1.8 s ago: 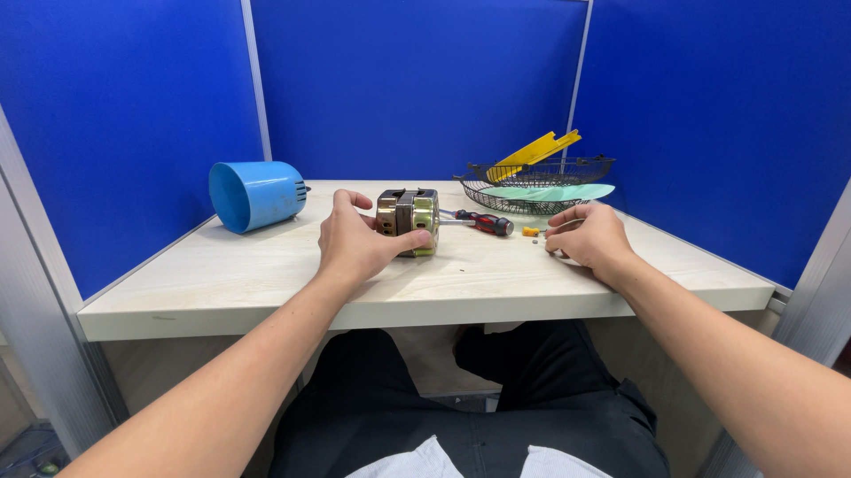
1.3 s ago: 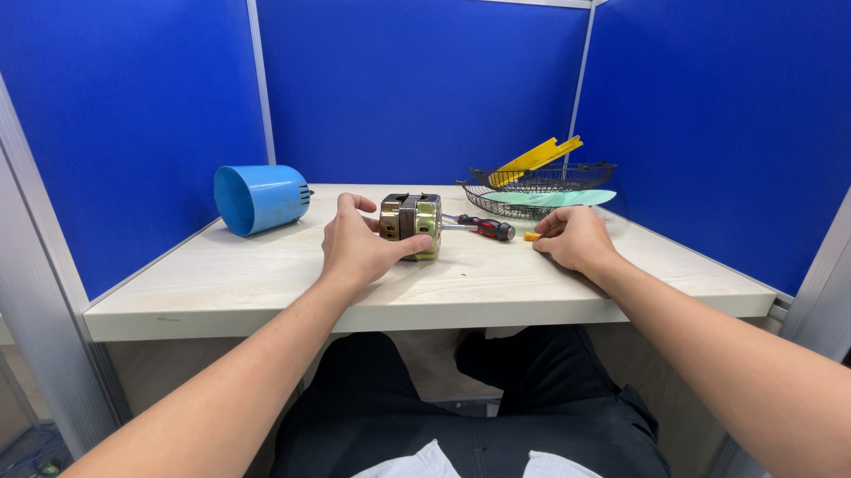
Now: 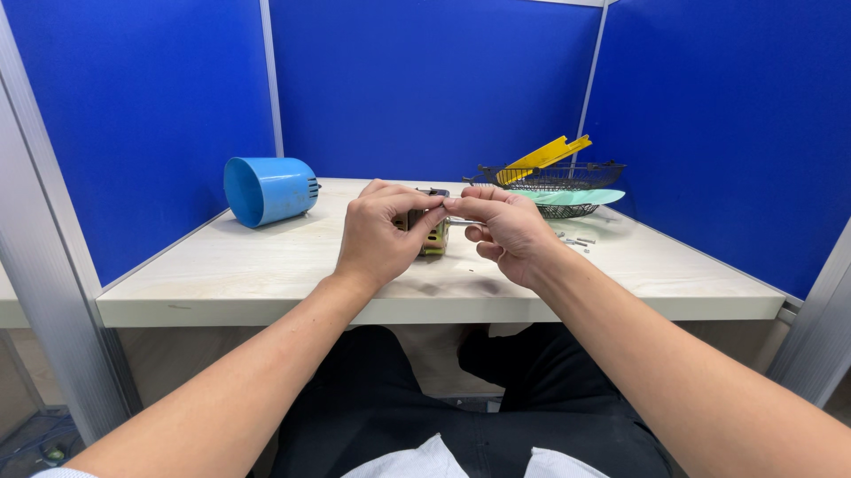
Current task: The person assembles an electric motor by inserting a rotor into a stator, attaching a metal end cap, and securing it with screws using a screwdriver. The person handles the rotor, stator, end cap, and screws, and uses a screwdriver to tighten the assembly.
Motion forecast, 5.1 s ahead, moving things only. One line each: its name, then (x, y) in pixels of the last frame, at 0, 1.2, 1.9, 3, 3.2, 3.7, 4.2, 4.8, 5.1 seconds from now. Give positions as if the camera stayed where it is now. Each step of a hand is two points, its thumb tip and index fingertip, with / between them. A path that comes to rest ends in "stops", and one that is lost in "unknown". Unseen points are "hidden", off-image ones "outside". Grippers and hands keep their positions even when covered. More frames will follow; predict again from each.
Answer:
red and black screwdriver: (490, 224) (490, 224) (490, 214) (448, 181) (450, 176) (482, 183) (487, 197) (494, 228) (493, 229)
left hand: (446, 212)/(441, 202) (404, 185)/(403, 182) (386, 200)/(386, 197) (377, 207)/(384, 205) (379, 207)/(382, 205) (374, 203)/(376, 204) (379, 204)/(380, 205) stops
right hand: (449, 201)/(463, 198) (508, 237)/(515, 213) (497, 219)/(505, 211) (474, 200)/(457, 203) (479, 196)/(463, 199) (515, 204)/(500, 215) (507, 211)/(510, 200) (511, 239)/(518, 228) (511, 241)/(521, 228)

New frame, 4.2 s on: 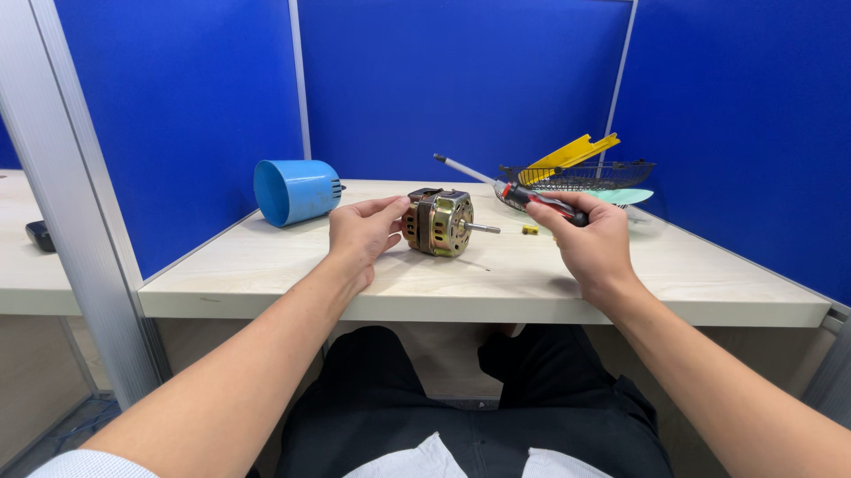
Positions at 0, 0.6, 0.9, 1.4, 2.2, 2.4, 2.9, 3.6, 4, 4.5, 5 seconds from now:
red and black screwdriver: (512, 193) (518, 223) (518, 224) (518, 222) (509, 219) (507, 221) (507, 221) (508, 215) (511, 222) (504, 227) (503, 226)
left hand: (405, 202)/(405, 202) (410, 203)/(409, 203) (410, 204)/(409, 203) (412, 208)/(412, 204) (443, 231)/(409, 205) (453, 240)/(405, 206) (449, 240)/(406, 206) (445, 239)/(409, 204) (443, 239)/(410, 204) stops
right hand: (533, 207)/(536, 196) (536, 235)/(543, 224) (536, 236)/(547, 224) (536, 238)/(546, 219) (530, 238)/(539, 214) (532, 243)/(540, 218) (531, 242)/(531, 217) (531, 236)/(525, 209) (524, 247)/(532, 226) (526, 237)/(533, 245) (525, 244)/(528, 225)

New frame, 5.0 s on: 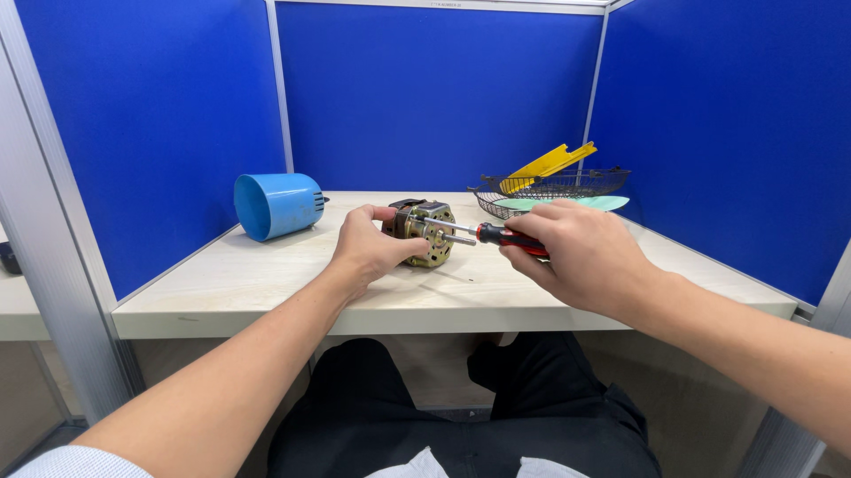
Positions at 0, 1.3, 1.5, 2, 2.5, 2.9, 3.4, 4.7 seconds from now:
metal electric motor: (420, 232) (419, 230) (418, 231) (414, 230) (402, 228) stops
red and black screwdriver: (488, 234) (485, 234) (486, 223) (482, 230) (464, 219) (465, 231) (463, 223) (465, 220)
left hand: (424, 249)/(391, 216) (424, 247)/(390, 214) (424, 247)/(389, 214) (420, 246)/(385, 214) (408, 241)/(374, 213) stops
right hand: (510, 252)/(513, 232) (511, 256)/(506, 241) (508, 238)/(506, 210) (506, 234)/(518, 238) (483, 236)/(480, 213) (473, 243)/(483, 247) (477, 233)/(501, 240) (485, 242)/(492, 228)

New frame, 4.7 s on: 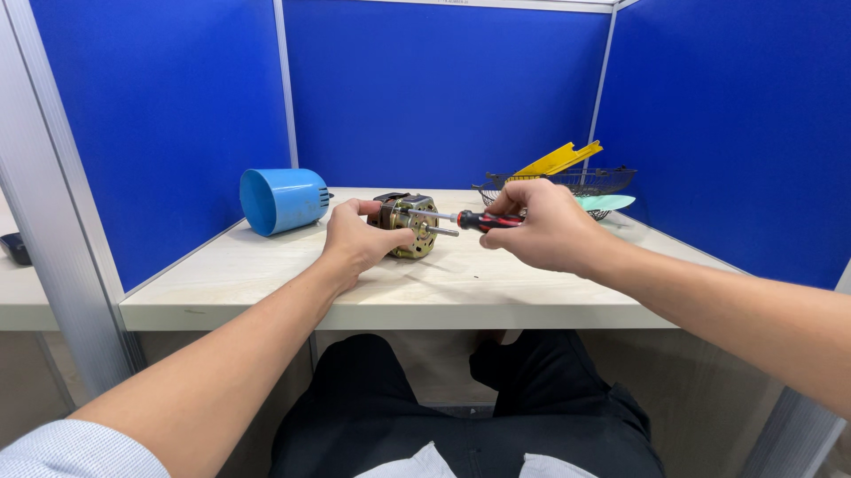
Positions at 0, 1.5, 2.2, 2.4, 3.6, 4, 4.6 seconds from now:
right hand: (489, 241)/(497, 227) (487, 253)/(491, 232) (482, 230)/(491, 235) (488, 243)/(485, 223) (493, 210)/(496, 232) (497, 233)/(498, 210) (486, 236)/(496, 242)

